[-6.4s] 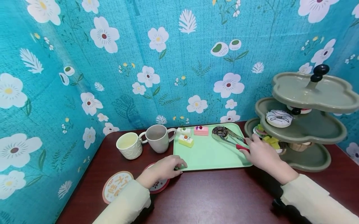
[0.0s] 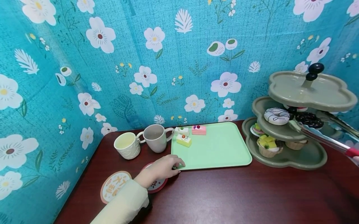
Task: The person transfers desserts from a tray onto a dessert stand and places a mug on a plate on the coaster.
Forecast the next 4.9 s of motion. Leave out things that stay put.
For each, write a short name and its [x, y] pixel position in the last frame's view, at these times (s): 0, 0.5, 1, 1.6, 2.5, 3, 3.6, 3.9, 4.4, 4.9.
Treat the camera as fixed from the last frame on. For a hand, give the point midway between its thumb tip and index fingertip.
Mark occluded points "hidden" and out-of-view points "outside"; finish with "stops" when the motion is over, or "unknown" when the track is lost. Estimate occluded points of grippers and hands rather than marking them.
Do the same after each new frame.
metal tongs with red handles: hidden hidden hidden [265, 146] [228, 146] [212, 147] [207, 146] [207, 146] [209, 147] [214, 143]

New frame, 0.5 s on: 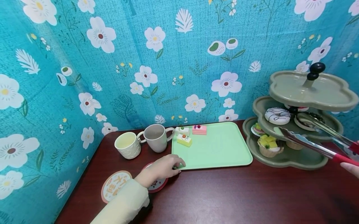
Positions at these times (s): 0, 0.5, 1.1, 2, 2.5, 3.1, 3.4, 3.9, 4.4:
metal tongs with red handles: hidden hidden [265, 146] [229, 146] [212, 147] [207, 146] [207, 146] [209, 146] [214, 143]

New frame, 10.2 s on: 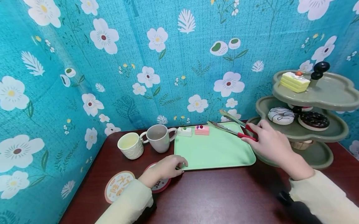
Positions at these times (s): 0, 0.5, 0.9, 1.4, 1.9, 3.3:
metal tongs with red handles: [237, 129] [231, 133] [226, 134] [224, 136] [222, 136] [239, 141]
pink cake slice: [202, 130] [202, 130] [202, 130] [200, 130] [200, 131] [212, 134]
right hand: [249, 133] [240, 136] [235, 137] [234, 139] [231, 139] [251, 145]

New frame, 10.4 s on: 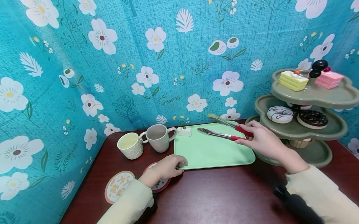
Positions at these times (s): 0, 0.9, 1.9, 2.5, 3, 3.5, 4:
metal tongs with red handles: [231, 131] [210, 136] [199, 135] [201, 134] [211, 134] [223, 134] [237, 136]
white cake slice with green topping: [184, 131] [184, 131] [183, 131] [184, 131] [193, 130] [204, 129] [213, 132]
right hand: [241, 134] [218, 138] [207, 137] [211, 136] [221, 136] [235, 137] [249, 137]

